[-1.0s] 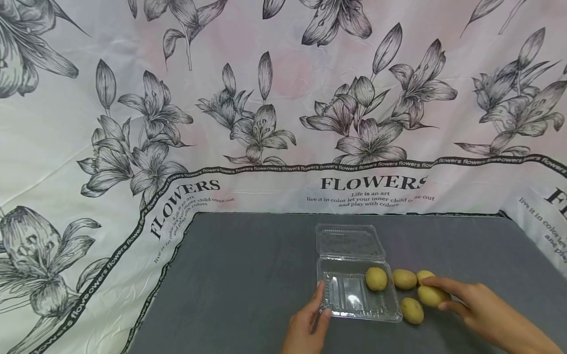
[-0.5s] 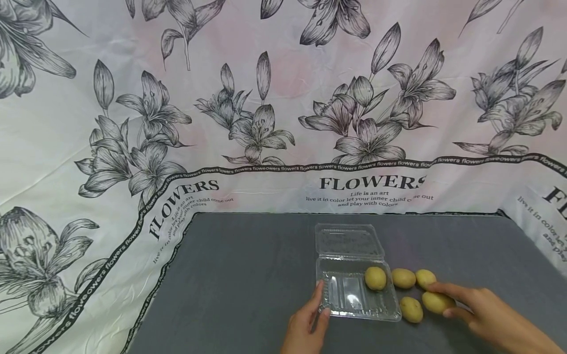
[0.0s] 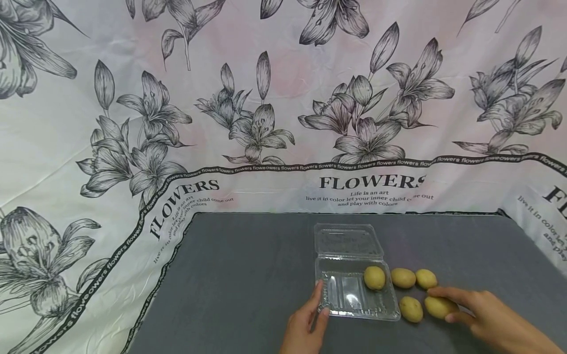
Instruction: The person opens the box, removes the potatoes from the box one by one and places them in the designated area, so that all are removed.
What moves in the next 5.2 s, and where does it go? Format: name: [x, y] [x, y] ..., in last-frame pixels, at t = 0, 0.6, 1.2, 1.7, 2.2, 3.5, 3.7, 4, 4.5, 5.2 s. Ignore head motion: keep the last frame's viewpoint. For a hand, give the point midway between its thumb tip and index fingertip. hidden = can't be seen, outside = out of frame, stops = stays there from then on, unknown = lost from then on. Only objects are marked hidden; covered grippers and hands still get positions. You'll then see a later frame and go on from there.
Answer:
right hand: [438, 305] [438, 310] [435, 308] [435, 309] [430, 300] [376, 279] [374, 279] [370, 278] [369, 282] [370, 285]

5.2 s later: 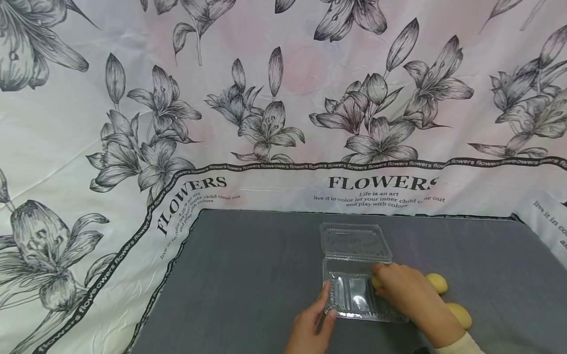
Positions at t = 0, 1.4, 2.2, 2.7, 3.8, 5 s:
yellow potato: [381, 281] [379, 289] [376, 287] [378, 285] [412, 276] [451, 282]
right hand: [380, 288] [376, 293] [372, 293] [372, 287] [405, 275] [443, 282]

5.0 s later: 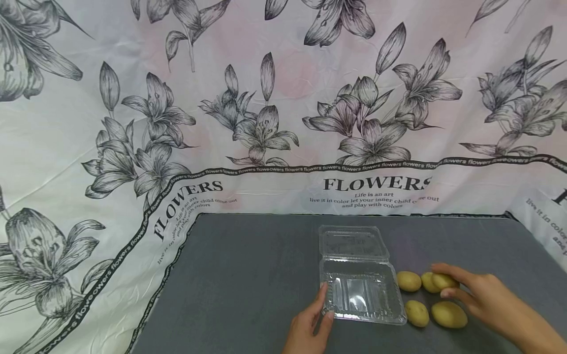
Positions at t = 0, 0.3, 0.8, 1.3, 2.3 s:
yellow potato: [445, 280] [453, 285] [468, 292] [476, 299] [478, 308]
right hand: [437, 281] [446, 284] [458, 290] [465, 297] [467, 307]

